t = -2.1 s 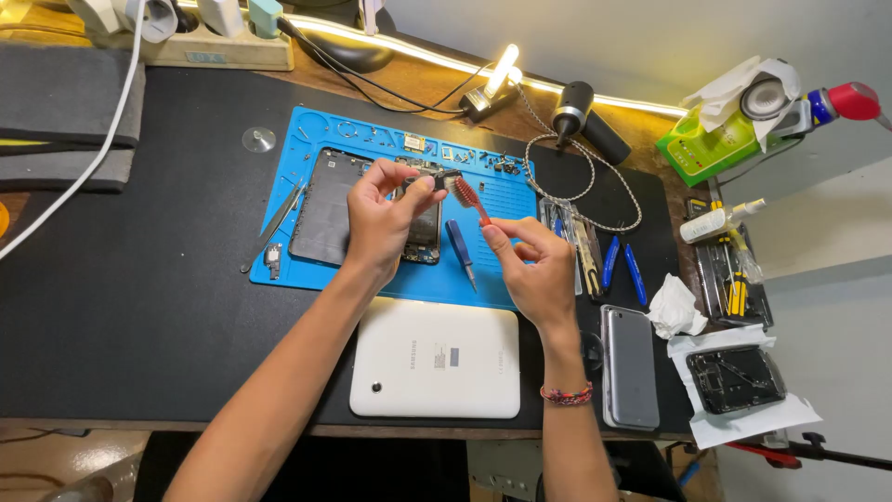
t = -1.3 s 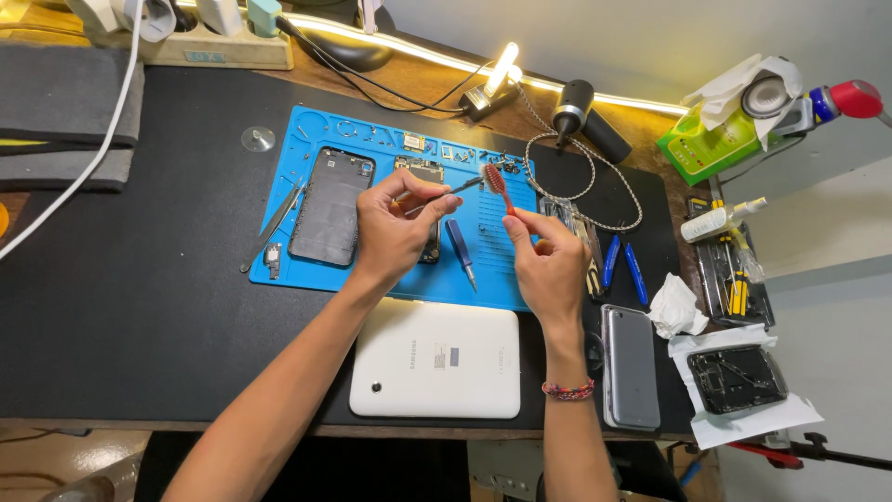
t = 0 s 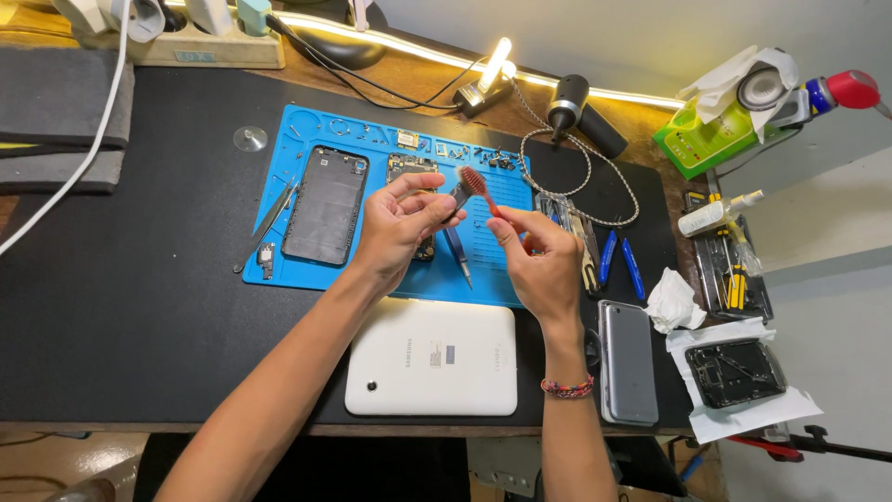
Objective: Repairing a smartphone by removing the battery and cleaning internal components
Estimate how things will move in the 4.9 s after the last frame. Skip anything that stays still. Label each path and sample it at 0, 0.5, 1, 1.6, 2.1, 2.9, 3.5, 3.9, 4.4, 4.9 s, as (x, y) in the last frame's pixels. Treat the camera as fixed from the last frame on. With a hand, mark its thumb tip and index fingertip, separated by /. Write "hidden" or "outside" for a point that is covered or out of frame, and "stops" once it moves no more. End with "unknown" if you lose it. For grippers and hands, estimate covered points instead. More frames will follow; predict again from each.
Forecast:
red toothbrush: (496, 212) (472, 223) (499, 210) (478, 234) (500, 215) (494, 215) (506, 215) (529, 236) (534, 246) (538, 249)
small black phone speaker module: (459, 198) (444, 180) (457, 201) (426, 172) (424, 182) (448, 207) (475, 229) (499, 249) (510, 256) (514, 257)
left hand: (453, 202)/(444, 186) (432, 186)/(442, 170) (449, 205)/(458, 192) (424, 183)/(430, 173) (434, 187)/(417, 152) (449, 196)/(441, 194) (474, 242)/(483, 215) (481, 262)/(501, 226) (489, 264)/(501, 239) (497, 264)/(505, 242)
right hand: (491, 218)/(494, 204) (467, 228)/(468, 214) (494, 213)/(496, 200) (476, 237)/(473, 226) (497, 224)/(496, 209) (491, 222)/(492, 212) (493, 224)/(497, 204) (520, 253)/(519, 228) (525, 268)/(525, 242) (531, 269)/(530, 249)

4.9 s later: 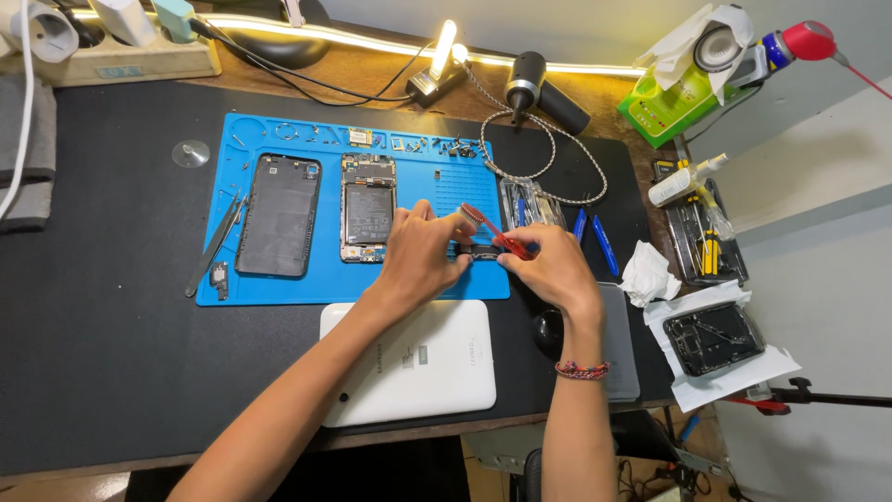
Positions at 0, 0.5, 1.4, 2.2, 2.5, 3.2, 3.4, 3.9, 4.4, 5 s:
red toothbrush: (505, 240) (504, 238) (513, 211) (384, 230) (392, 233) (419, 221) (416, 223) (392, 238) (385, 248) (370, 241)
left hand: (465, 259)/(470, 236) (461, 263)/(462, 241) (408, 192)/(404, 175) (319, 198)/(321, 194) (321, 200)/(328, 197) (321, 204)/(332, 200) (320, 205)/(330, 200) (317, 209)/(328, 202) (330, 223)/(338, 219) (343, 256)/(338, 257)
right hand: (500, 261)/(497, 240) (500, 255)/(497, 236) (502, 229)/(502, 210) (392, 251)/(390, 231) (400, 253)/(404, 239) (427, 228)/(431, 218) (423, 231)/(428, 218) (396, 240)/(404, 210) (389, 235)/(393, 208) (383, 255)/(370, 249)

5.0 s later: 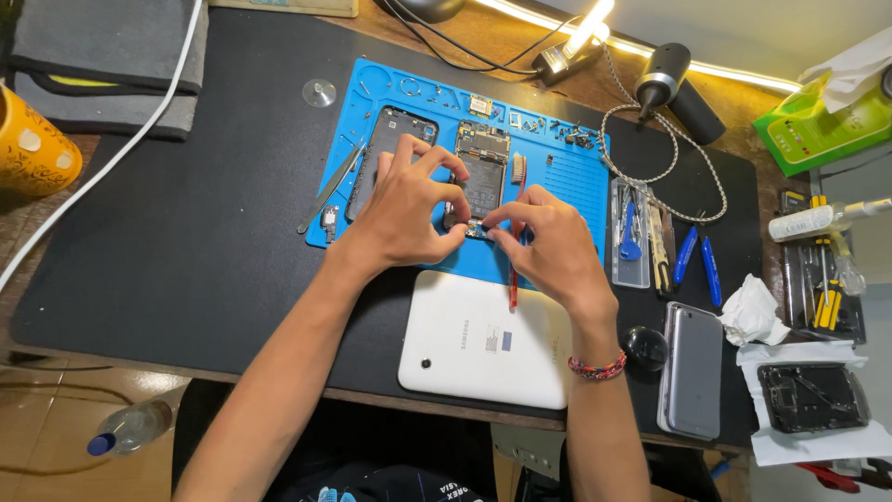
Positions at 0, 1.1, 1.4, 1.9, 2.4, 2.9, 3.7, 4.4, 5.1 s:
left hand: (458, 226)/(453, 226) (449, 237)/(437, 225) (451, 235)/(440, 228) (470, 230)/(454, 229) (471, 228)/(455, 226) (470, 229)/(454, 225) (476, 215)/(471, 218) (470, 218)/(473, 224) (474, 213)/(471, 217)
right hand: (498, 233)/(486, 224) (473, 235)/(472, 229) (482, 239)/(473, 220) (520, 251)/(503, 229) (519, 240)/(502, 219) (517, 238)/(502, 218) (513, 232)/(500, 217) (518, 242)/(497, 242) (517, 243)/(499, 244)

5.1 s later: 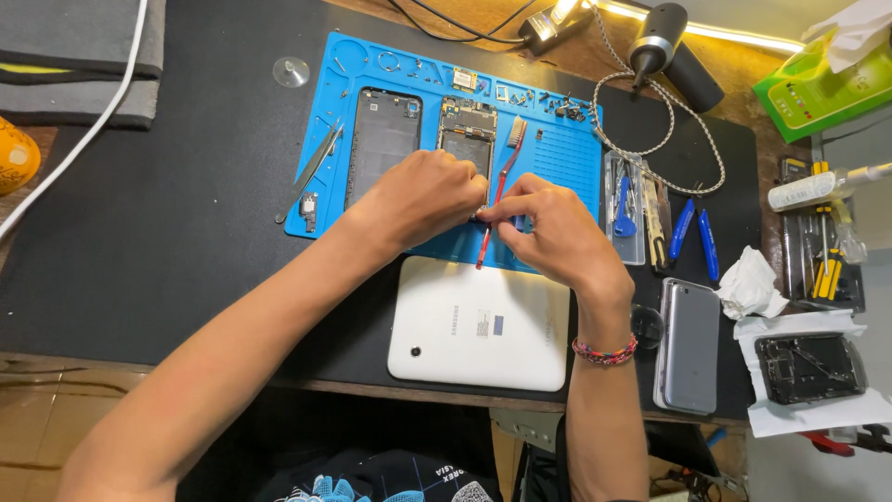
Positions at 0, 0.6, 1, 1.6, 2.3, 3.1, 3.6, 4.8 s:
left hand: (459, 195)/(456, 198) (463, 174)/(465, 177) (468, 200)/(460, 190) (458, 195)/(451, 190) (460, 190)/(448, 178) (451, 190)/(446, 170) (439, 194)/(439, 180) (452, 207)/(437, 205)
right hand: (503, 224)/(485, 226) (505, 227)/(485, 230) (500, 224)/(481, 221) (489, 217)/(486, 207) (465, 215)/(457, 208) (457, 208)/(458, 205) (461, 212)/(460, 207) (503, 216)/(494, 208)

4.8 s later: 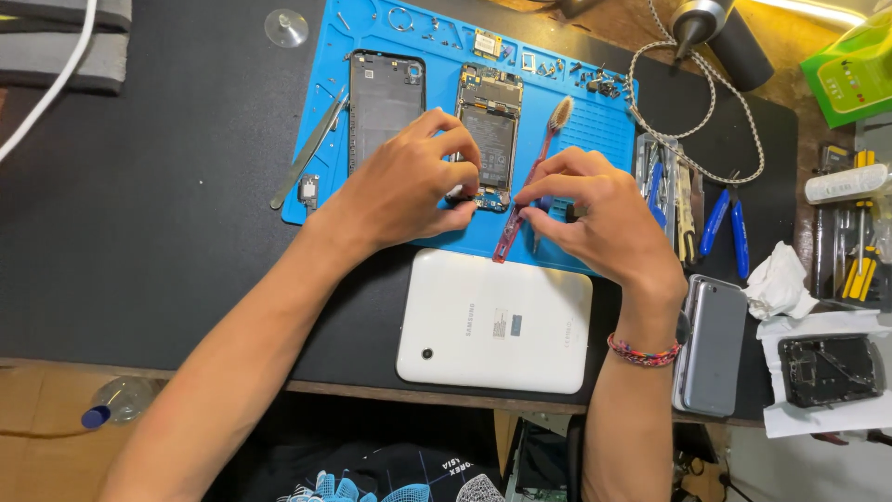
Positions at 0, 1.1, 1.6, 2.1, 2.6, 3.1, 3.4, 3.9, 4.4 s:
left hand: (470, 198)/(454, 196) (475, 178)/(457, 187) (480, 186)/(465, 189) (486, 190)/(478, 194) (487, 190)/(487, 196) (496, 194)/(493, 197) (497, 190)/(496, 193) (496, 200)/(484, 199) (479, 208)/(478, 204)
right hand: (530, 212)/(520, 203) (520, 217)/(514, 197) (504, 199)/(509, 199) (523, 211)/(520, 192) (516, 213)/(512, 204) (515, 209)/(515, 202) (511, 207)/(514, 207) (512, 205)/(516, 207) (504, 213)/(507, 212)

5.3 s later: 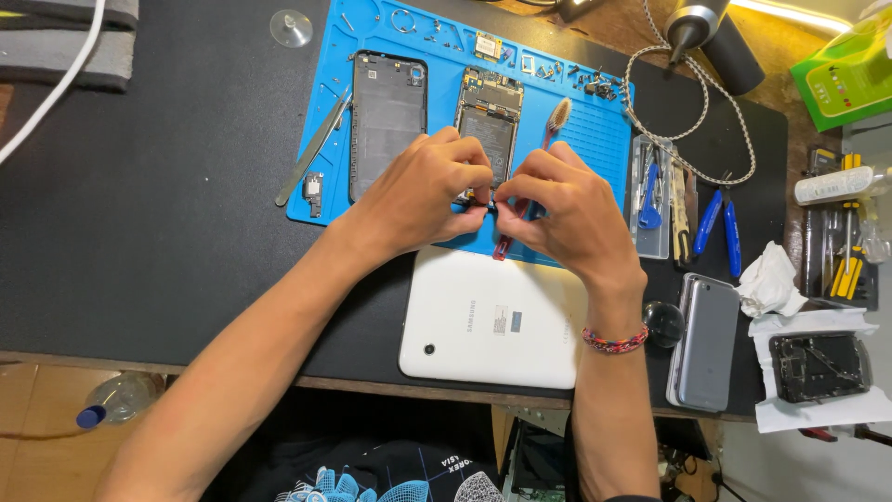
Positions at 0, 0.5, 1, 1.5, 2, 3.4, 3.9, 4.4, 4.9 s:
left hand: (479, 206)/(473, 202) (479, 203)/(472, 202) (480, 205)/(475, 199) (478, 203)/(475, 195) (482, 207)/(479, 203) (521, 206)/(535, 220) stops
right hand: (500, 200)/(502, 201) (506, 197)/(504, 202) (506, 205)/(506, 205) (522, 183)/(528, 190) (527, 180)/(534, 183) (711, 233)/(713, 222) (748, 231)/(751, 211) (810, 259)/(816, 237) (709, 218)/(715, 208)

